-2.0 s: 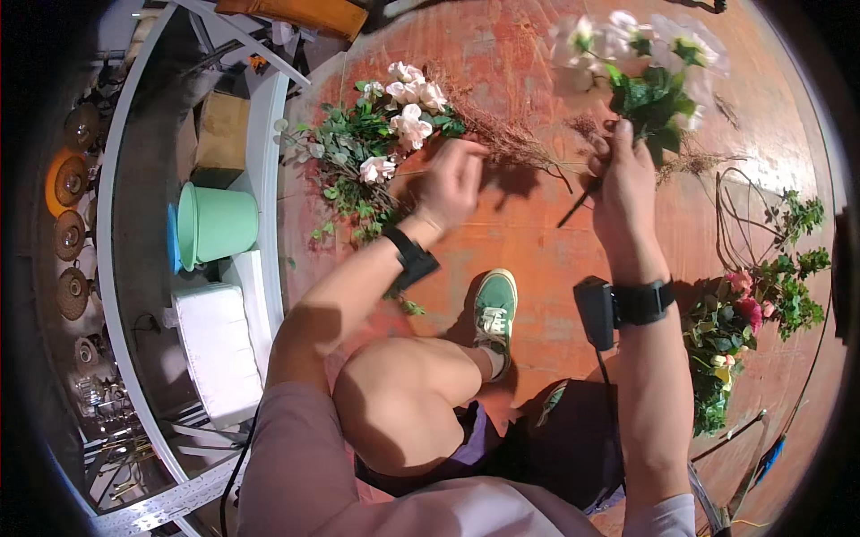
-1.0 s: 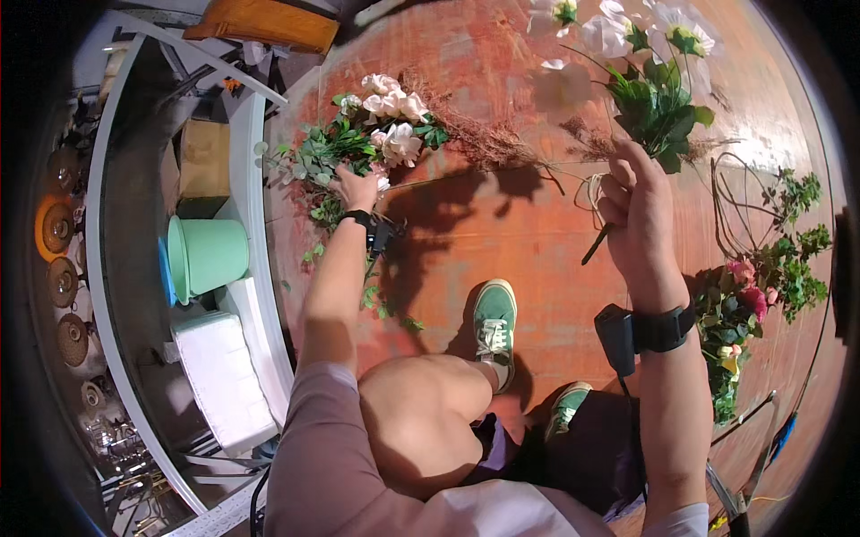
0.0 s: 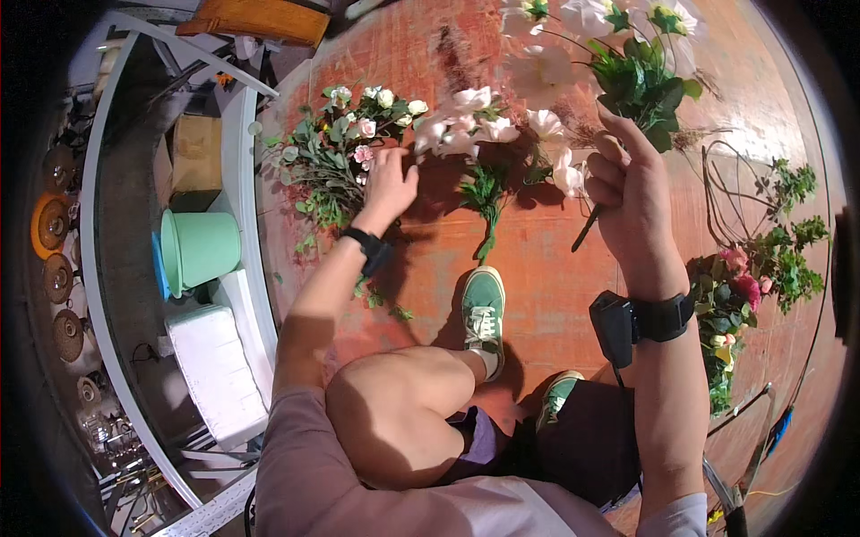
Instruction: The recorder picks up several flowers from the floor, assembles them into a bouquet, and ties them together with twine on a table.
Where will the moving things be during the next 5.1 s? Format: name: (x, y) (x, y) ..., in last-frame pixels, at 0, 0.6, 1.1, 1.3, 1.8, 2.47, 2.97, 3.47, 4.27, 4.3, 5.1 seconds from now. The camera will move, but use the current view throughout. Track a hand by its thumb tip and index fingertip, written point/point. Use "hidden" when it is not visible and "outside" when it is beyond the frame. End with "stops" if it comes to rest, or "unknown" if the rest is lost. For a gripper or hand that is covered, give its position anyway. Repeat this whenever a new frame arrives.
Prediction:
white flower bouquet with green leaves: (634, 74) (660, 91) (646, 78) (621, 75) (668, 114) (679, 114) (714, 116) (700, 97) (702, 99) (698, 97) (680, 86)
pale pink rose bunch: (481, 154) (486, 151) (489, 138) hidden (771, 78) (763, 119) (769, 116) (764, 102) (782, 123) (780, 118) hidden
left hand: (417, 166)/(409, 158) (498, 231)/(481, 224) (421, 196)/(423, 198) (353, 157)/(370, 157) (559, 172)/(560, 134) (553, 137)/(565, 145) (573, 190)/(573, 182) (559, 187)/(557, 193) (580, 180)/(576, 185) (579, 180)/(574, 184) (514, 184)/(514, 187)
right hand: (606, 115)/(617, 132) (638, 122)/(632, 135) (623, 113)/(606, 134) (593, 116)/(574, 122) (590, 118)/(572, 130) (625, 115)/(607, 114) (674, 112)/(675, 131) (656, 93)/(657, 124) (655, 108)/(630, 110) (650, 108)/(626, 113) (632, 102)/(640, 136)

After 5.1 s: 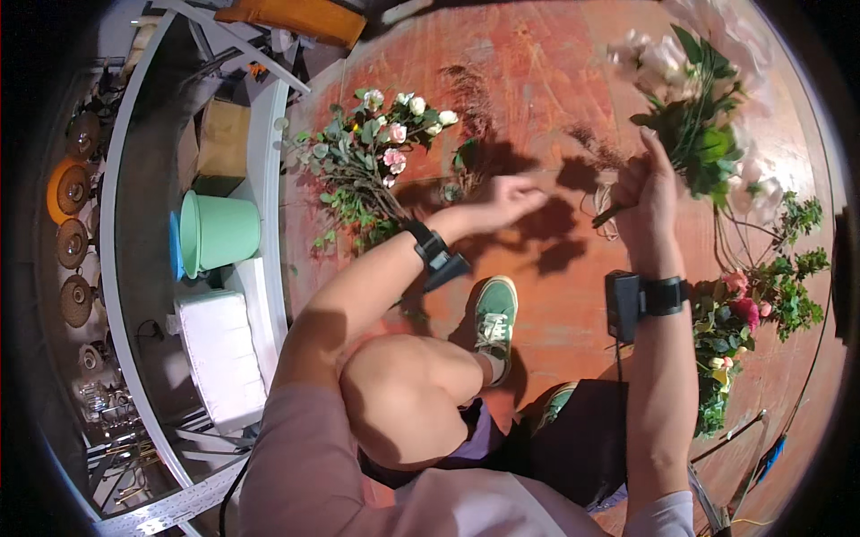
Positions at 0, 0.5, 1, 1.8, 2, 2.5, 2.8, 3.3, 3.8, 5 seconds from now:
white flower bouquet with green leaves: (696, 121) (667, 114) (677, 118) (657, 105) (665, 109) (672, 116) (677, 125) (655, 114) (659, 120) (627, 84)
cream rosebud bunch: (407, 114) (407, 114) (445, 132) (429, 156) stops
reddish dried grass plume: (468, 105) (468, 105) (468, 105) (468, 105) (468, 105) (468, 105) (468, 105) (392, 199) (362, 185) (546, 272)
gray-green eucalyptus branch: (336, 154) (336, 154) (384, 184) (296, 268) (319, 282) (398, 308) stops
green leafy branch: (352, 212) (352, 212) (391, 232) (373, 239) stops
small pink blossom sprig: (395, 148) (395, 148) (448, 176) (432, 255) stops
left hand: (539, 199)/(538, 202) (404, 202)/(384, 213) (417, 251)/(409, 246) (392, 360)/(398, 367) (411, 349)/(415, 355) (407, 292)/(401, 282) (437, 236)/(435, 219) (405, 231)/(403, 218) (381, 217)/(375, 216) (433, 191)/(436, 179)
right hand: (652, 133)/(656, 165) (654, 145)/(665, 182) (651, 148)/(662, 181) (622, 136)/(642, 175) (633, 140)/(651, 182) (645, 142)/(663, 179) (640, 142)/(656, 175) (619, 139)/(638, 170) (615, 140)/(627, 165) (569, 160)/(580, 155)

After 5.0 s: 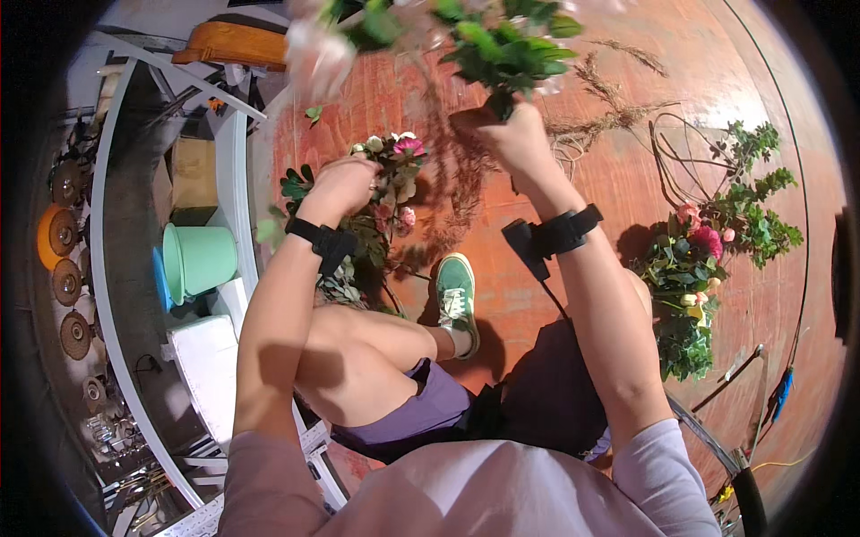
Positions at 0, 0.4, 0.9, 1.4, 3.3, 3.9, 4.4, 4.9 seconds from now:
white flower bouquet with green leaves: (504, 47) (495, 47) (546, 50) (587, 55) (533, 53) (561, 59) (523, 57) (545, 57)
magenta and pink flower bunch: (396, 164) (408, 161) (444, 187) stops
green leafy branch: (352, 231) (352, 231) (334, 139) (365, 117) (296, 266) stops
small pink blossom sprig: (395, 217) (395, 217) (378, 154) (361, 173) (375, 126) stops
red berry sprig: hidden hidden hidden hidden hidden (327, 215) (251, 248) (270, 264)
left hand: (368, 183)/(370, 173) (324, 162)/(326, 151) (287, 134)/(292, 125) (312, 147)/(329, 129) (348, 267)/(354, 273) (355, 200)/(361, 201) (289, 291)/(295, 290) (380, 341)/(390, 331)
right hand: (464, 126)/(476, 120) (458, 111)/(467, 104) (510, 79)/(516, 101) (544, 72)/(553, 93) (536, 81)/(541, 99) (564, 88)/(566, 106) (529, 84)/(535, 104) (546, 86)/(550, 105)

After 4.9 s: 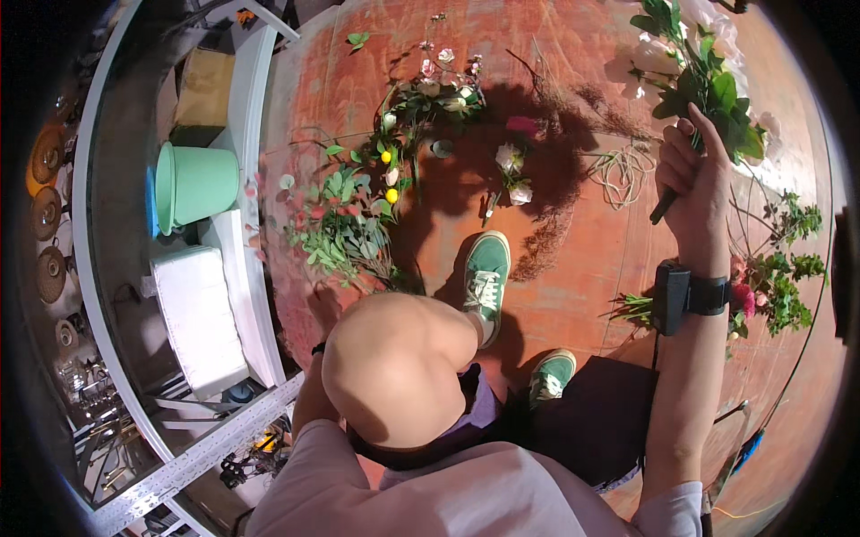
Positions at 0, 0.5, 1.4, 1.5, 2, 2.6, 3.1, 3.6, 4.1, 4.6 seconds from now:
white flower bouquet with green leaves: (705, 83) (702, 82) (707, 93) (708, 92) (711, 94) (698, 99) (708, 125) (721, 135) (726, 114) (723, 102)
yellow fruit branch: (388, 177) (388, 177) (302, 145) (278, 141) (241, 136) (320, 80) (289, 134) (321, 171) (351, 176) (351, 176)
red berry sprig: (296, 222) (340, 257) stops
pink bud on long stem: (392, 176) (392, 176) (278, 21) outside (526, 68) stops
left hand: (440, 353)/(442, 332) (366, 233)/(367, 235) (369, 199)/(371, 201) (356, 191)/(359, 193) (347, 189)/(350, 189) (370, 159)/(376, 158) (323, 180)/(332, 178) (369, 210)/(364, 204) (398, 190)/(387, 189) (403, 182)/(396, 181)
right hand: (694, 110)/(692, 132) (690, 103)/(688, 126) (679, 119)/(679, 140) (676, 117)/(677, 140) (678, 113)/(676, 134) (667, 114)/(665, 135) (670, 116)/(674, 142) (691, 127)/(691, 148) (702, 127)/(695, 139) (698, 118)/(693, 140)

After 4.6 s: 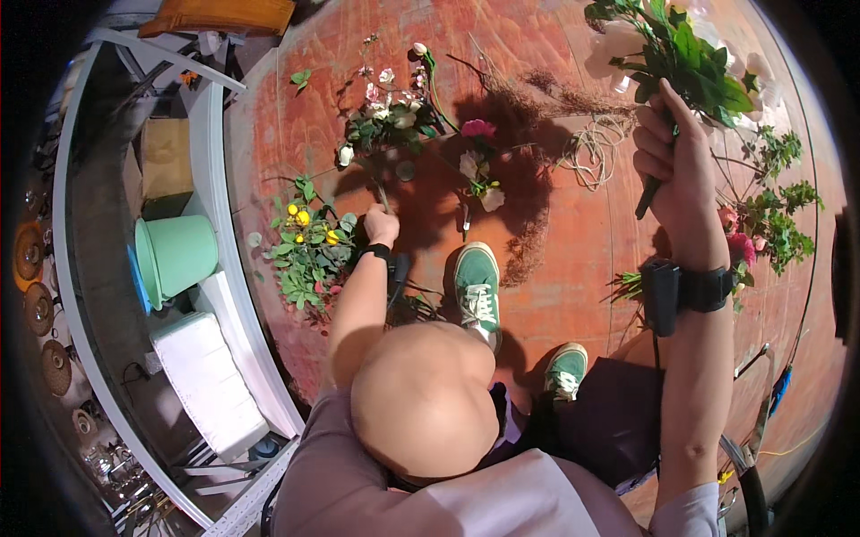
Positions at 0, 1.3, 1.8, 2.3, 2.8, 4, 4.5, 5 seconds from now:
white flower bouquet with green leaves: (685, 60) (728, 99) (704, 86) (703, 97) (740, 125) (777, 158) (779, 156) (767, 132)
cream rosebud bunch: (376, 134) (707, 36) (672, 21) (696, 56) (712, 79) hidden hidden hidden
magenta and pink flower bunch: (477, 165) (477, 165) (477, 165) (477, 165) (477, 165) (477, 165) (476, 143) (470, 108)
left hand: (383, 210)/(376, 210) (625, 145)/(639, 117) (619, 142)/(626, 111) (611, 125)/(623, 104) (510, 65)/(521, 60) (483, 188)/(474, 182) (477, 183)/(465, 171) (512, 154)/(519, 158)
right hand: (663, 84)/(663, 109) (682, 78)/(642, 86) (649, 73)/(612, 98) (640, 80)/(595, 95) (694, 91)/(674, 106) (710, 98)/(724, 142) (722, 92)/(732, 136) (712, 85)/(721, 126)

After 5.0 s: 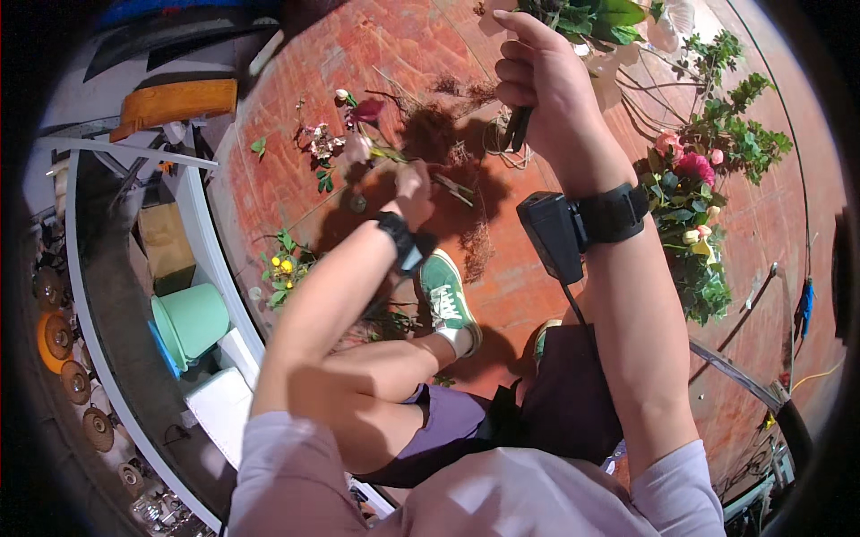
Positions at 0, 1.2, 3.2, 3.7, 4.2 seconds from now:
white flower bouquet with green leaves: (598, 19) outside outside outside outside
magenta and pink flower bunch: (372, 138) (381, 172) outside outside outside
left hand: (422, 163)/(430, 165) (446, 156)/(439, 156) (444, 12)/(458, 7) (447, 26)/(456, 16) (465, 35)/(462, 30)
right hand: (509, 16)/(539, 48) (483, 29)/(505, 49) (502, 43)/(447, 75) (466, 74)/(480, 54) (469, 65)/(473, 50)

